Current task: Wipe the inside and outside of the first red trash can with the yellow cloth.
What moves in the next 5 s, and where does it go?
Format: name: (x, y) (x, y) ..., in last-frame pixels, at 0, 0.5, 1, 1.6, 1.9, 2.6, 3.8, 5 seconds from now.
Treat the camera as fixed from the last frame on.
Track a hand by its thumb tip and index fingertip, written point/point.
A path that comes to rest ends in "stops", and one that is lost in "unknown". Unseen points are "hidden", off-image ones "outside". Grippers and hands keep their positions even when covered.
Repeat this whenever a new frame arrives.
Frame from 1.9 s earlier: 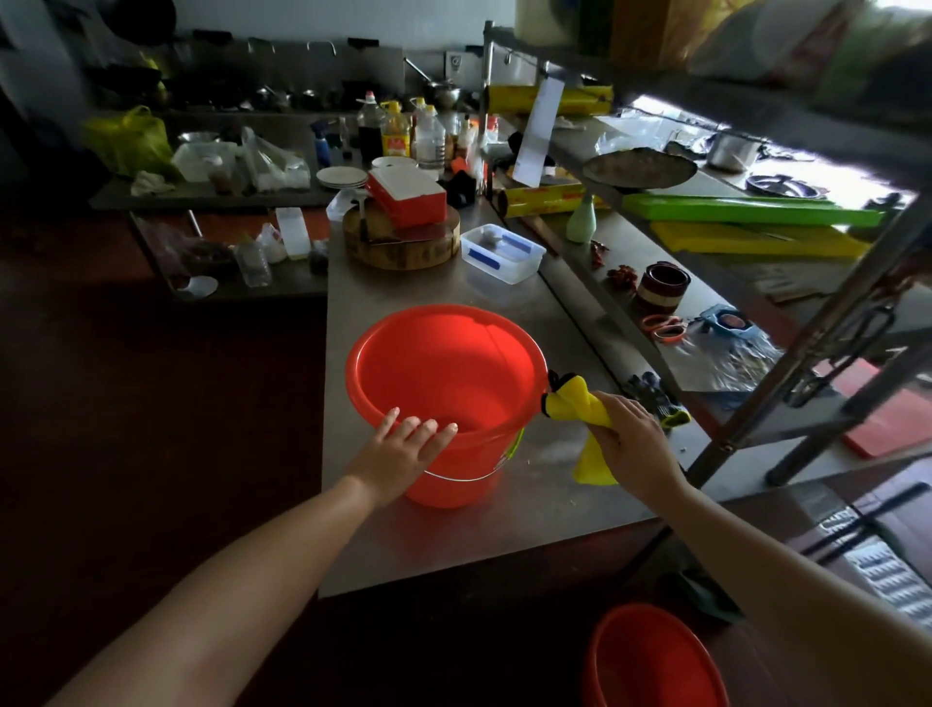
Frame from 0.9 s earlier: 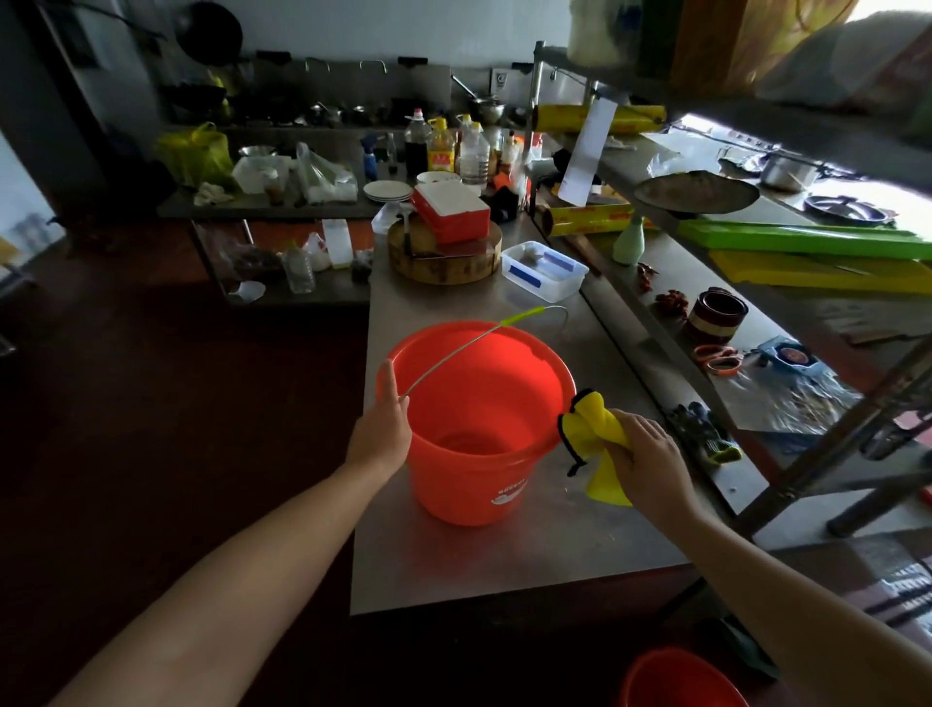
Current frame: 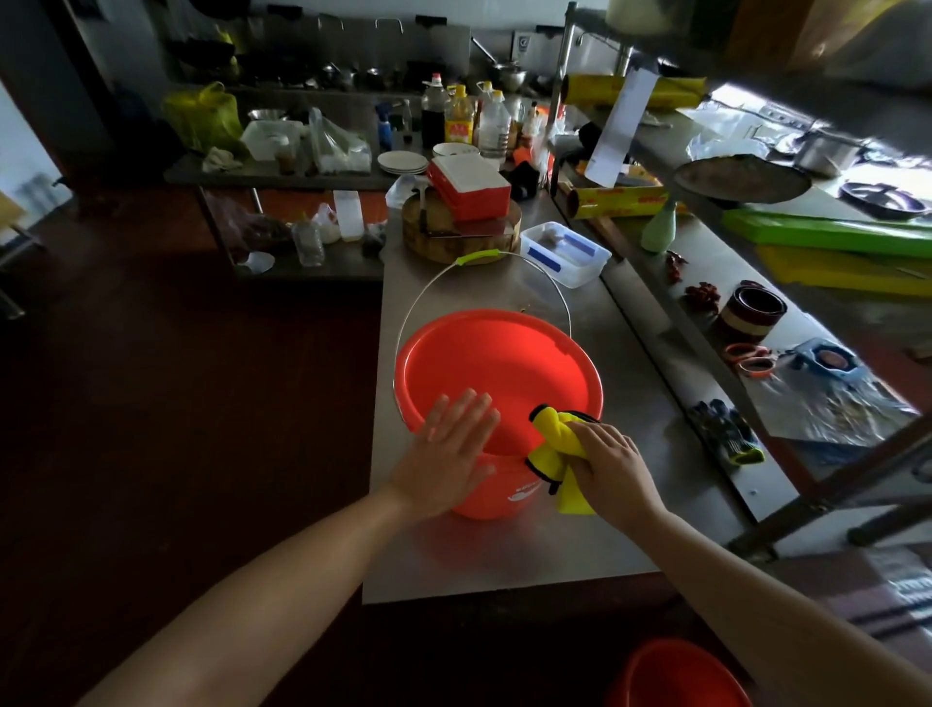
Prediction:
red plastic bucket with wire handle: (498, 408) (514, 433) (517, 505) (485, 470) (474, 478) (474, 472) (484, 467) (495, 465)
yellow cloth with black trim: (561, 455) (638, 435) (565, 451) (541, 430) (524, 438) (483, 432) (509, 422) (563, 447)
left hand: (490, 463)/(489, 408) (527, 390)/(544, 365) (501, 384)/(506, 372) (517, 590)/(489, 494) (492, 604)/(484, 515) (472, 601)/(496, 526) (473, 593)/(502, 516) (502, 589)/(474, 496)
right hand: (573, 461)/(568, 428) (661, 423)/(654, 394) (539, 474)/(533, 426) (516, 457)/(520, 410) (495, 463)/(496, 419) (436, 445)/(438, 407) (470, 428)/(477, 392) (544, 431)/(563, 410)

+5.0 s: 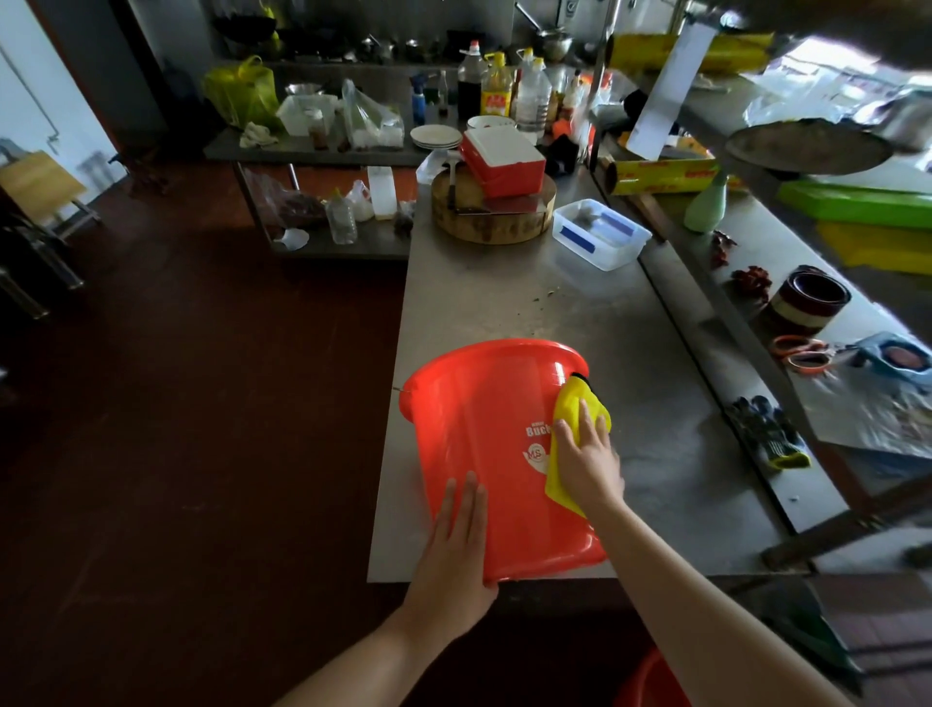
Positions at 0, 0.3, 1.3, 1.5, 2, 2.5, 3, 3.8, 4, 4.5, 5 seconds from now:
red plastic bucket with wire handle: (502, 455) (493, 456) (486, 452) (488, 452) (496, 448) (507, 447) (503, 445) (489, 448) (492, 447) (494, 445) (467, 446)
yellow cloth with black trim: (578, 440) (534, 457) (509, 469) (558, 475) (521, 497) (515, 454) (516, 459) (509, 401) (515, 464) (531, 490) (503, 433)
left hand: (503, 583)/(477, 486) (484, 581)/(456, 491) (465, 573)/(420, 489) (473, 572)/(421, 483) (483, 568)/(452, 479) (495, 561)/(453, 478) (490, 574)/(452, 482) (468, 558)/(419, 475) (465, 568)/(416, 477) (487, 566)/(448, 475) (449, 564)/(403, 475)
right hand: (558, 421)/(581, 400) (490, 463)/(504, 418) (475, 490)/(484, 443) (519, 475)/(542, 431) (483, 547)/(487, 494) (465, 457)/(476, 417) (466, 476)/(481, 433) (463, 407)/(481, 368) (471, 470)/(490, 426) (484, 485)/(508, 437) (458, 434)/(481, 391)

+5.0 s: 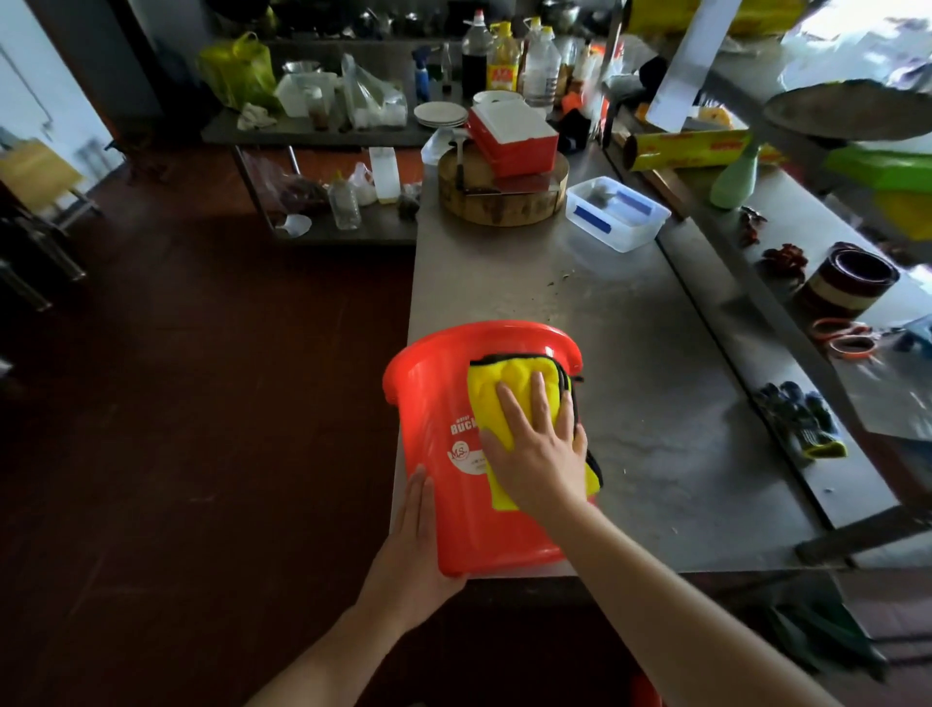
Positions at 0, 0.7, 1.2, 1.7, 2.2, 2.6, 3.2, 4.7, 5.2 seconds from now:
red plastic bucket with wire handle: (491, 442) (485, 437) (466, 439) (520, 448) (507, 447) (489, 443) (498, 437) (522, 435) (511, 437)
yellow cloth with black trim: (530, 429) (523, 440) (513, 433) (549, 453) (543, 442) (508, 421) (531, 401) (585, 430) (551, 448)
left hand: (475, 567)/(423, 474) (483, 561)/(436, 461) (460, 566)/(401, 472) (500, 573)/(449, 486) (496, 572)/(455, 475) (472, 569)/(438, 471) (469, 562)/(455, 466) (515, 560)/(471, 460) (497, 565)/(446, 463)
right hand: (483, 431)/(505, 383) (472, 435)/(497, 387) (475, 438)/(494, 391) (505, 464)/(524, 410) (501, 448)/(525, 399) (451, 419)/(467, 378) (488, 394)/(506, 351) (542, 417)/(570, 381) (513, 452)/(527, 404)

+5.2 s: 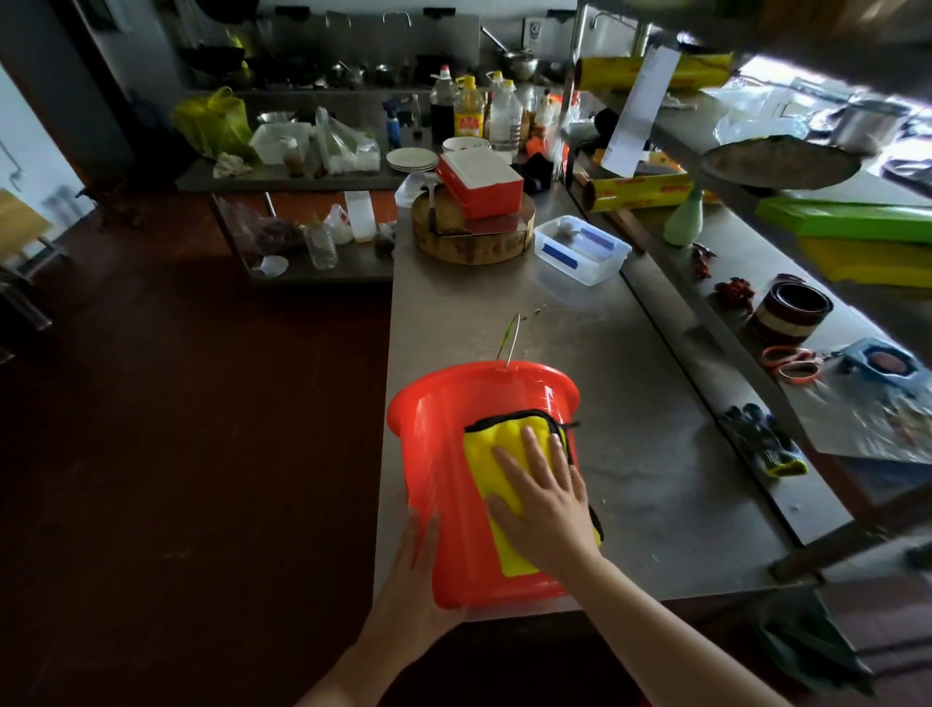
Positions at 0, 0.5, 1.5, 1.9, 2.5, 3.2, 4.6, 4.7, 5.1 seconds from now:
yellow cloth with black trim: (527, 488) (542, 500) (543, 543) (563, 549) (548, 566) (509, 434) (531, 518) (527, 492) (509, 433)
left hand: (481, 609)/(427, 509) (496, 601)/(451, 503) (515, 617)/(471, 503) (513, 614)/(454, 499) (524, 628)/(481, 503) (505, 589)/(452, 498) (485, 594)/(447, 500) (480, 592)/(442, 499) (476, 589)/(427, 500)
right hand: (491, 494)/(503, 445) (490, 508)/(506, 460) (495, 576)/(501, 516) (535, 575)/(548, 517) (503, 591)/(502, 539) (460, 431)/(466, 395) (485, 512)/(495, 466) (481, 480)/(494, 437) (464, 431)/(476, 393)

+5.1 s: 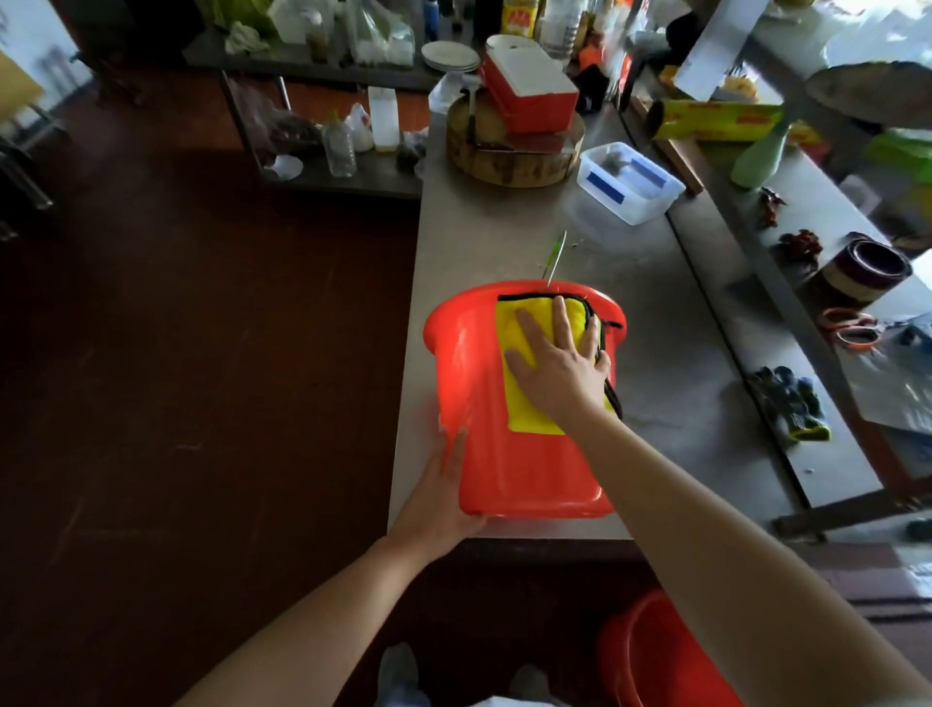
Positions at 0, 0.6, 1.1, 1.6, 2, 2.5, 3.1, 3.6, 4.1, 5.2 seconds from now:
red plastic bucket with wire handle: (527, 398) (547, 401) (554, 398) (543, 398) (509, 394) (516, 395) (517, 400) (504, 398) (499, 392) (499, 393)
yellow cloth with black trim: (555, 363) (581, 472) (587, 451) (587, 369) (545, 460) (561, 467) (551, 451) (504, 364) (546, 344) (544, 354)
left hand: (505, 510)/(463, 420) (508, 512)/(473, 419) (532, 507)/(510, 417) (520, 508)/(497, 412) (473, 511)/(432, 416) (510, 527)/(471, 425) (521, 518)/(473, 434) (499, 516)/(456, 426) (483, 516)/(438, 419) (496, 512)/(464, 420)
right hand: (509, 356)/(523, 318) (538, 466)/(555, 417) (546, 434)/(565, 392) (550, 358)/(567, 323) (505, 456)/(522, 409) (520, 460)/(538, 412) (505, 443)/(524, 392) (456, 358)/(467, 320) (518, 330)/(537, 296) (496, 348)/(517, 309)

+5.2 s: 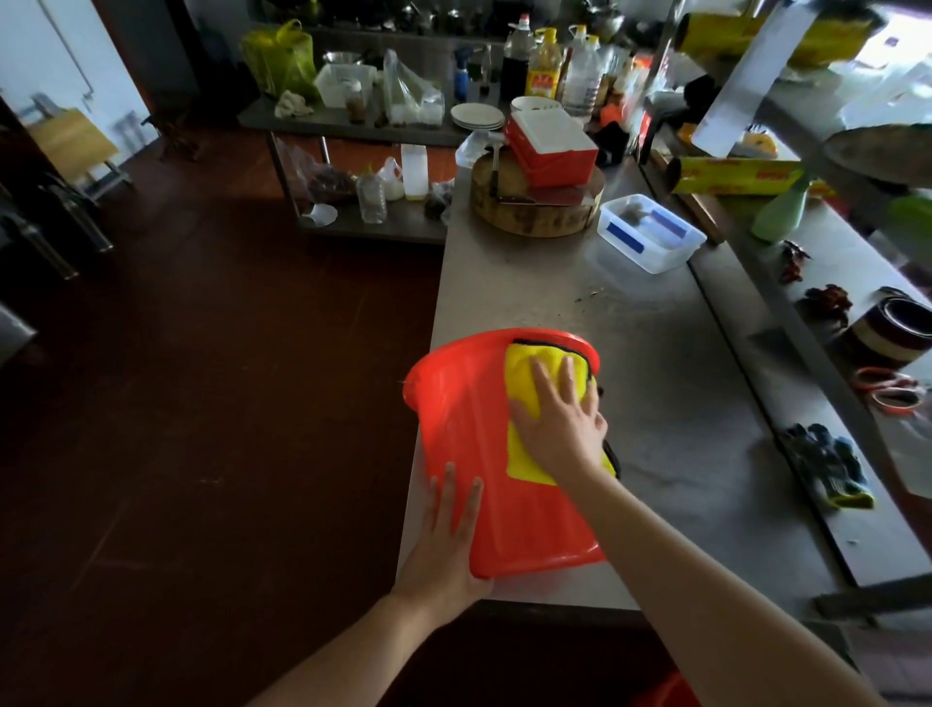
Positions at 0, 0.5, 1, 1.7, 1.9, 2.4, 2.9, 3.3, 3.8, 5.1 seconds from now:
red plastic bucket with wire handle: (510, 449) (509, 449) (515, 449) (520, 447) (528, 445) (538, 443) (553, 443) (556, 447) (554, 445) (541, 436)
yellow cloth with black trim: (556, 411) (539, 405) (575, 467) (594, 473) (571, 481) (593, 474) (595, 515) (632, 514) (597, 513) (564, 472)
left hand: (504, 577)/(473, 477) (502, 575)/(476, 479) (506, 570)/(485, 478) (506, 574)/(480, 474) (517, 573)/(491, 472) (531, 570)/(490, 466) (557, 565)/(517, 466) (561, 570)/(520, 459) (558, 564)/(525, 464) (519, 563)/(489, 461)
right hand: (507, 404)/(530, 364) (498, 405)/(513, 359) (528, 462)/(552, 419) (568, 463)/(593, 424) (522, 471)/(549, 427) (560, 465)/(582, 423) (550, 521)/(571, 469) (609, 508)/(637, 468) (550, 498)/(568, 455) (519, 468)/(537, 427)

